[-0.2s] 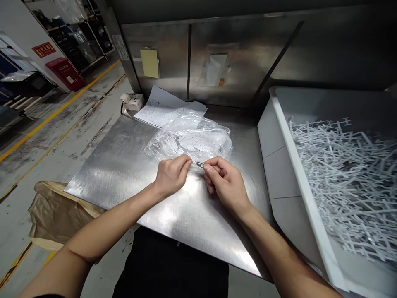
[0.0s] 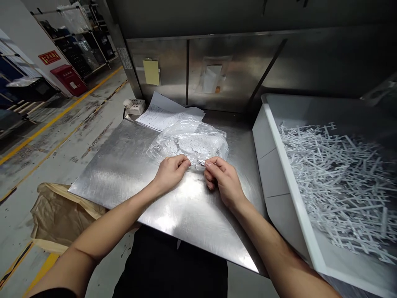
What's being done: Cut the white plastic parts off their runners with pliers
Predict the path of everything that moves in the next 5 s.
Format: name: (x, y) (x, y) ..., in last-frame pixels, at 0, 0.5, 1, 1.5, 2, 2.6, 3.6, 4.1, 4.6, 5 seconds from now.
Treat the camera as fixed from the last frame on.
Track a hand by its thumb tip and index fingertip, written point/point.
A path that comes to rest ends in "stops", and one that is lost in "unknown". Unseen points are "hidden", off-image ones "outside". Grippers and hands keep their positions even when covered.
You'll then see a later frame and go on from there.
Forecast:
small black cutting pliers: (203, 163) (204, 163) (195, 167) (202, 166) (203, 163) (210, 157) (200, 167) stops
white plastic runner: (194, 165) (55, 204) hidden hidden hidden hidden hidden hidden hidden hidden
left hand: (189, 161)/(188, 169) (61, 208)/(65, 207) (61, 184)/(62, 176) unknown
right hand: (204, 161)/(207, 167) (204, 164)/(206, 163) (198, 170)/(196, 169) (195, 164)/(195, 165) (205, 164)/(201, 164) (210, 159)/(211, 156) (200, 170)/(198, 167) (200, 168)/(198, 169) (201, 167)/(199, 169) (198, 170)/(196, 170)

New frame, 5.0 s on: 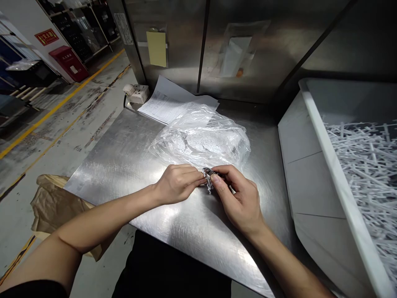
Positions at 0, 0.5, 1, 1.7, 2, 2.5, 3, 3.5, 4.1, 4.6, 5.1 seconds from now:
small black cutting pliers: (211, 173) (208, 171) (218, 167) (214, 171) (215, 172) (216, 172) (213, 170) (210, 174) (214, 170) stops
white plastic runner: (208, 180) (207, 181) (200, 169) (197, 167) (197, 168) (198, 168) (200, 166) (197, 165) (202, 169) (206, 177) (208, 180)
left hand: (205, 180)/(202, 184) (205, 179)/(201, 184) (198, 170)/(200, 173) (197, 169)/(192, 179) (198, 170)/(193, 179) (199, 170)/(194, 179) (197, 165)/(195, 175) (198, 167)/(193, 176) (199, 168)/(197, 174) (204, 177)/(202, 183) (206, 182)/(203, 185)
right hand: (213, 175)/(209, 175) (211, 173)/(208, 177) (220, 169)/(217, 170) (218, 174)/(214, 171) (220, 175)/(215, 172) (219, 173)/(214, 172) (217, 170)/(213, 172) (213, 176)/(210, 175) (217, 168)/(214, 175) (220, 168)/(216, 168) (217, 171)/(213, 171)

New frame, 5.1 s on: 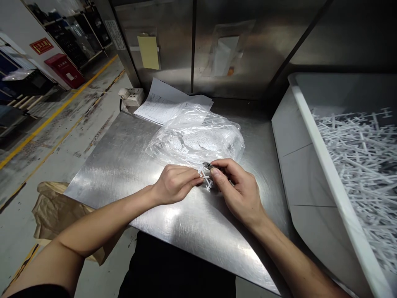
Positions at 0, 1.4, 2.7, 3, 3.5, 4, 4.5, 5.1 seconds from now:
white plastic runner: (205, 178) (206, 179) (196, 165) (195, 165) (195, 165) (198, 164) (196, 166) (198, 168)
left hand: (202, 179)/(200, 182) (202, 180)/(198, 185) (194, 169)/(195, 173) (194, 166)/(191, 176) (194, 167)/(191, 176) (194, 163)/(192, 173) stops
right hand: (212, 169)/(209, 168) (213, 173)/(209, 172) (219, 163)/(215, 167) (217, 168)/(212, 167) (213, 171)/(209, 170) (214, 165)/(212, 171) (211, 173)/(207, 172) (209, 168)/(208, 177)

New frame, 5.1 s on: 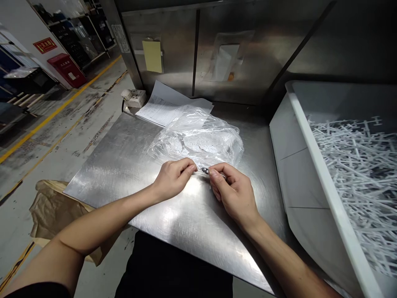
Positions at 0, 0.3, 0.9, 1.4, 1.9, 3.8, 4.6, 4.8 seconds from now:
small black cutting pliers: (206, 171) (214, 166) (226, 164) (225, 158) (233, 157) (229, 167) (229, 152) (226, 155)
white plastic runner: (198, 169) (197, 168) (111, 184) hidden hidden hidden hidden hidden
left hand: (195, 166)/(195, 173) (195, 164)/(195, 171) (109, 189)/(108, 185) (90, 200)/(92, 194) (207, 186)/(200, 188) unknown
right hand: (209, 169)/(207, 178) (218, 165)/(216, 172) (228, 164)/(225, 165) (229, 162)/(225, 162) (240, 160)/(233, 164) (220, 157)/(216, 154) (229, 157)/(225, 156) (227, 159)/(224, 159)

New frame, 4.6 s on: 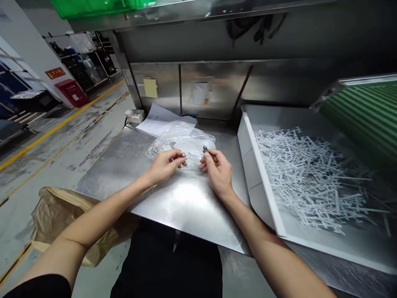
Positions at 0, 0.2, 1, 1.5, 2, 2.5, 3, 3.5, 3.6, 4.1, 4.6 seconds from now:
small black cutting pliers: (205, 151) (204, 153) (195, 160) (195, 161) (193, 162) (192, 163) (192, 163) (197, 158) (200, 157) (195, 160) (195, 161)
white plastic runner: (184, 158) (190, 158) (190, 163) (191, 164) (190, 166) (189, 167) (191, 167) (188, 162) (187, 159) (182, 154) (183, 155)
left hand: (186, 157)/(185, 160) (192, 160)/(191, 163) (190, 166)/(191, 169) (191, 166)/(192, 169) (191, 166)/(192, 169) (190, 167)/(191, 170) (191, 167)/(191, 171) (187, 164)/(190, 167) (186, 162)/(187, 167) (183, 157)/(182, 166) (183, 158)/(181, 167)
right hand: (205, 153)/(204, 154) (204, 155)/(204, 157) (197, 163)/(195, 162) (197, 162)/(196, 166) (196, 163)/(194, 165) (194, 165)/(193, 167) (194, 164)/(193, 168) (199, 160)/(198, 164) (201, 159)/(200, 162) (197, 161)/(196, 163) (198, 162)/(195, 163)

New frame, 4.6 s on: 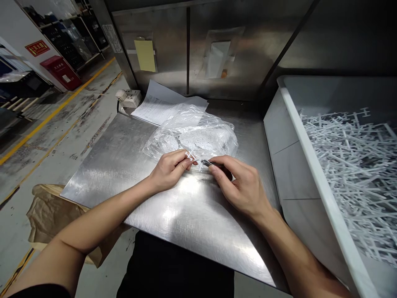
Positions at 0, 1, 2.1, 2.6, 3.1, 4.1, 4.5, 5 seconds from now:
white plastic runner: (192, 158) (193, 159) (200, 165) (202, 171) stops
left hand: (192, 158)/(189, 169) (193, 158)/(190, 168) (199, 169)/(200, 169) (201, 172)/(202, 173) (202, 173)/(201, 176) (200, 174)/(201, 177) stops

